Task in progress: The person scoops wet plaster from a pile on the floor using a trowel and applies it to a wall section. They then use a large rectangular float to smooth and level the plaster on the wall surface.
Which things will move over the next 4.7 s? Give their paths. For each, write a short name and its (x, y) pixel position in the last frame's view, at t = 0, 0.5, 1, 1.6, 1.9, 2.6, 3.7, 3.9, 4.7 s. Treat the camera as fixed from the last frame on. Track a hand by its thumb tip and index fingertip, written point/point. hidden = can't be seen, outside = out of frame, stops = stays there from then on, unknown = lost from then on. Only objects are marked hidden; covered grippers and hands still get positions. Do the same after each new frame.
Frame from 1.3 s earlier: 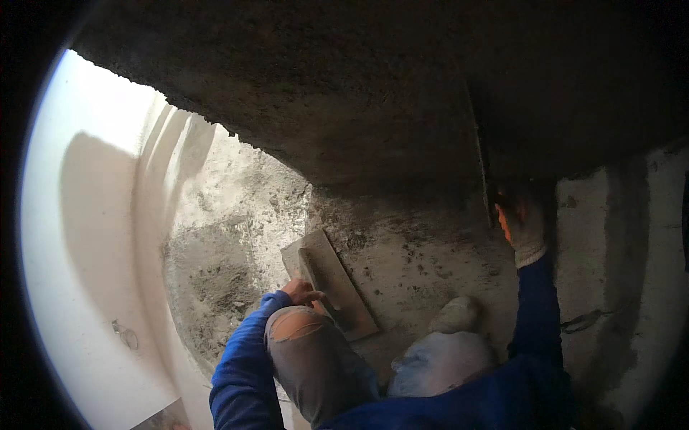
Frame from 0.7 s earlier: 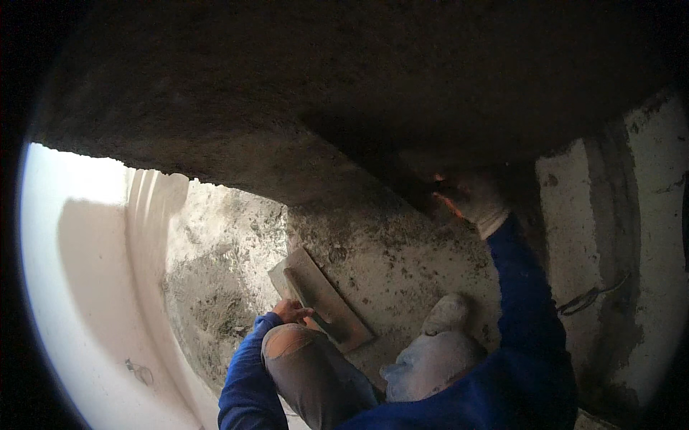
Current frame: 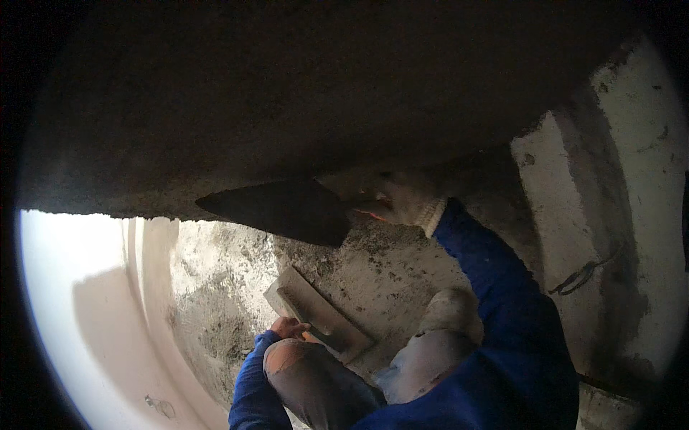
pointed steel trowel: (296, 210) (439, 132) (395, 158) (353, 197) (445, 133) (393, 155) (509, 243) (484, 269) (484, 269)
left hand: (308, 326)/(301, 331) (308, 325)/(301, 329) (307, 326)/(300, 331) (308, 325)/(299, 331) (309, 326)/(301, 331) (313, 324)/(304, 330) (246, 351)/(264, 343) (238, 337)/(260, 326) (379, 255)/(375, 247)
right hand: (366, 209)/(367, 188) (482, 182)/(480, 163) (456, 170)/(461, 138) (426, 190)/(428, 160) (504, 156)/(502, 140) (469, 159)/(469, 142) (486, 285)/(498, 270) (456, 248)/(429, 251) (391, 272)/(385, 254)

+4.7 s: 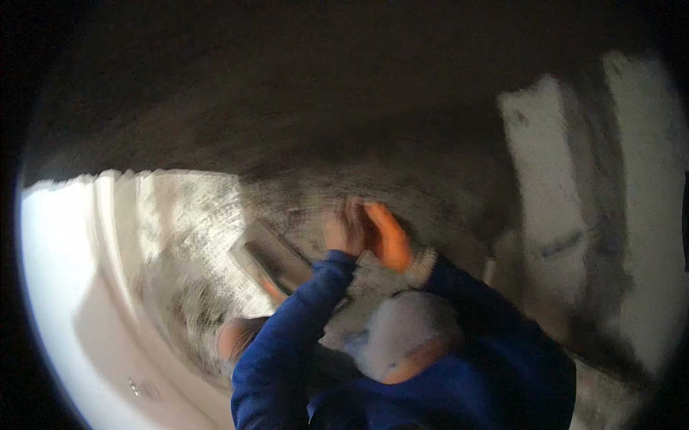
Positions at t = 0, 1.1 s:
left hand: (358, 204)/(352, 194) (333, 256)/(326, 240)
right hand: (372, 222)/(364, 202) (362, 238)/(342, 240)

